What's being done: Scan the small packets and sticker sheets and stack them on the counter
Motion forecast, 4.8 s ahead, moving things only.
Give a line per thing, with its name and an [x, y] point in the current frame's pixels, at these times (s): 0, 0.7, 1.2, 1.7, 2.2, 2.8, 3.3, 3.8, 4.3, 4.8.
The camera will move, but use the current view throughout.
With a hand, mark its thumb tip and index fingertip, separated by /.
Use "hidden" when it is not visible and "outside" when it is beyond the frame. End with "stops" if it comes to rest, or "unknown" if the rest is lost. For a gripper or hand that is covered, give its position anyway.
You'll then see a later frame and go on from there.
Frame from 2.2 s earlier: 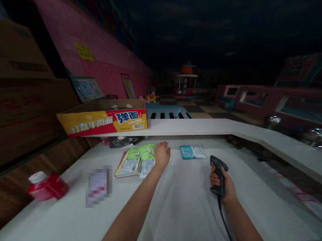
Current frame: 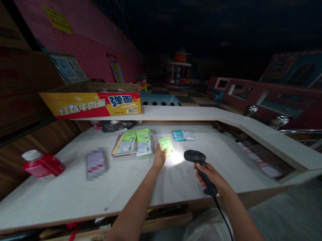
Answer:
black handheld barcode scanner: [200, 168] [205, 153] [206, 152] [205, 151] [206, 152] [205, 154] [205, 154] [204, 153] [198, 165] [200, 158]
small green packet: [167, 145] [169, 146] [183, 133] [188, 132] stops
small green packet: [143, 135] [143, 135] [143, 135] [143, 135] [143, 135] [143, 135] [145, 135] [170, 144] [167, 145] [166, 145]
left hand: [166, 150]/[165, 145] [168, 148]/[164, 151] [183, 135]/[182, 134] [185, 136]/[187, 134] [186, 140]/[189, 135] [138, 136]/[136, 135] [144, 136]/[135, 133] [166, 144]/[165, 143] [162, 147]/[162, 145] [163, 146]/[162, 146]
right hand: [196, 164]/[195, 168] [207, 147]/[202, 150] [208, 146]/[203, 148] [207, 145]/[203, 148] [207, 147]/[203, 149] [206, 149]/[203, 151] [206, 149]/[202, 150] [205, 147]/[202, 150] [195, 158]/[192, 163] [200, 150]/[195, 156]

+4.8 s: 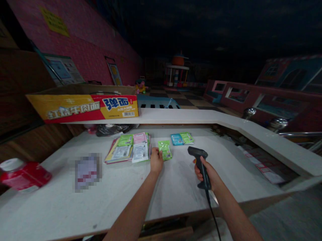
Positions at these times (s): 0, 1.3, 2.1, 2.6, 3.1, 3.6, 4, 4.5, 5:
black handheld barcode scanner: [201, 165] [203, 157] [204, 161] [204, 160] [203, 161] [203, 159] [194, 168] [196, 172] [200, 162]
small green packet: [165, 150] [176, 137] stops
small silver-white packet: [140, 152] [140, 152] [140, 152] [142, 153] [143, 153] [163, 152] [164, 151] [168, 154] [167, 153]
left hand: [161, 151]/[160, 151] [172, 139]/[173, 139] [143, 152]/[141, 149] [145, 155]/[144, 150] [145, 156]/[138, 150] [161, 150]/[160, 149] [164, 153]/[162, 148] [166, 153]/[166, 148] [165, 152]/[162, 147]
right hand: [200, 156]/[195, 162] [205, 150]/[200, 154] [205, 154]/[201, 156] [205, 154]/[201, 156] [204, 153]/[201, 156] [205, 152]/[200, 156] [191, 161]/[188, 166] [192, 177]/[194, 176] [199, 155]/[195, 161]

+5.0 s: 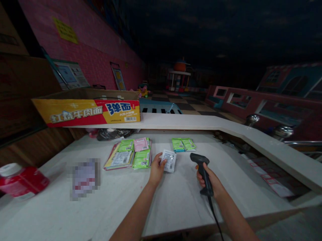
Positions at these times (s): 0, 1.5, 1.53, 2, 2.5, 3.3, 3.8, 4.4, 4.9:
black handheld barcode scanner: [203, 171] [207, 167] [207, 167] [207, 167] [207, 167] [207, 170] [207, 169] [208, 170] [198, 181]
small silver-white packet: [169, 161] [189, 143] stops
small pink packet: [141, 144] [141, 144] [141, 144] [141, 144] [141, 144] [141, 144] [146, 146] [166, 156] [163, 158]
left hand: [167, 159]/[164, 154] [186, 145]/[183, 143] [186, 146]/[183, 142] [190, 150]/[189, 144] [190, 148]/[188, 143] [142, 145]/[134, 142] [145, 146]/[138, 143] [166, 159]/[162, 153] [163, 162]/[161, 156]
right hand: [203, 164]/[198, 170] [209, 159]/[205, 164] [209, 159]/[205, 164] [209, 159]/[204, 164] [209, 159]/[204, 163] [209, 163]/[204, 165] [209, 162]/[204, 164] [208, 162]/[203, 165] [194, 176]/[191, 180]

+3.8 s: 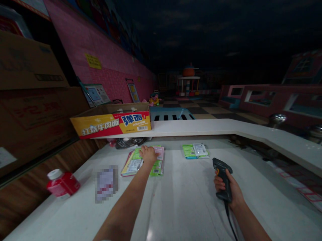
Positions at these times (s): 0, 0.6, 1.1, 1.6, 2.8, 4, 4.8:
black handheld barcode scanner: [223, 178] [223, 179] [211, 191] [214, 187] [225, 177] [227, 181] [225, 181]
small pink packet: [158, 153] [177, 162] [175, 165] [175, 165] hidden [189, 148] [189, 148]
small green packet: [156, 168] [156, 168] [156, 168] [156, 168] [156, 168] [158, 169] [172, 172]
left hand: [157, 152]/[151, 150] [178, 166]/[174, 160] [174, 168]/[172, 162] [174, 168]/[172, 164] unknown
right hand: [224, 170]/[219, 172] [223, 170]/[217, 173] [206, 185]/[204, 190] [211, 179]/[208, 185] [227, 169]/[222, 173] [227, 173]/[224, 176] [225, 173]/[221, 176]

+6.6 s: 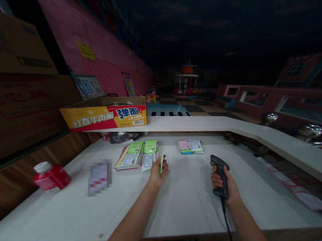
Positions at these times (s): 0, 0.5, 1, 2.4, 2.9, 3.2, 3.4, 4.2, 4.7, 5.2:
black handheld barcode scanner: [220, 175] [219, 174] [218, 172] [218, 174] [217, 174] [214, 175] [213, 175] [210, 175] [212, 171] [211, 171]
small green packet: [174, 157] [181, 150] hidden [196, 145] stops
small green packet: [150, 147] [150, 147] [150, 147] [151, 146] [161, 144] [167, 161] [166, 164] [167, 166] [177, 147] [184, 144]
right hand: [221, 167]/[217, 170] [221, 165]/[216, 169] [219, 163]/[215, 169] [218, 166]/[213, 169] [218, 165]/[213, 169] [213, 165]/[208, 171] unknown

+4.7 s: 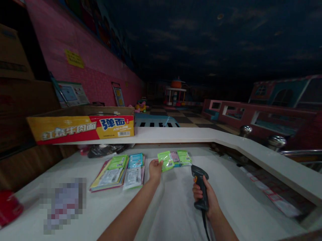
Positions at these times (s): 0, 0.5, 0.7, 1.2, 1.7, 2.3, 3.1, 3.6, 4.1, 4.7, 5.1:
black handheld barcode scanner: [200, 186] [200, 187] [199, 187] [201, 188] [201, 188] [201, 189] [185, 206] [188, 200] [200, 189] stops
small green packet: [166, 161] [173, 157] stops
small silver-white packet: [133, 177] [133, 177] [133, 177] [133, 177] [137, 182] [146, 184] [149, 185] [149, 187] [157, 172] [183, 152] [183, 156]
left hand: [162, 161]/[161, 162] [166, 155]/[166, 155] [166, 157]/[167, 157] [142, 184]/[140, 174] [139, 190]/[137, 182] [145, 187]/[143, 182] [146, 185]/[147, 181] [147, 184]/[146, 186] [154, 175]/[152, 175] [181, 153]/[180, 153] [179, 158]/[176, 159]
right hand: [202, 176]/[196, 181] [201, 175]/[193, 180] [201, 176]/[195, 181] [201, 178]/[197, 182] [202, 179]/[197, 183] [202, 179]/[197, 184] [180, 211]/[182, 211] [186, 192]/[183, 200] [201, 179]/[195, 185] [203, 177]/[197, 183] [202, 176]/[197, 183]

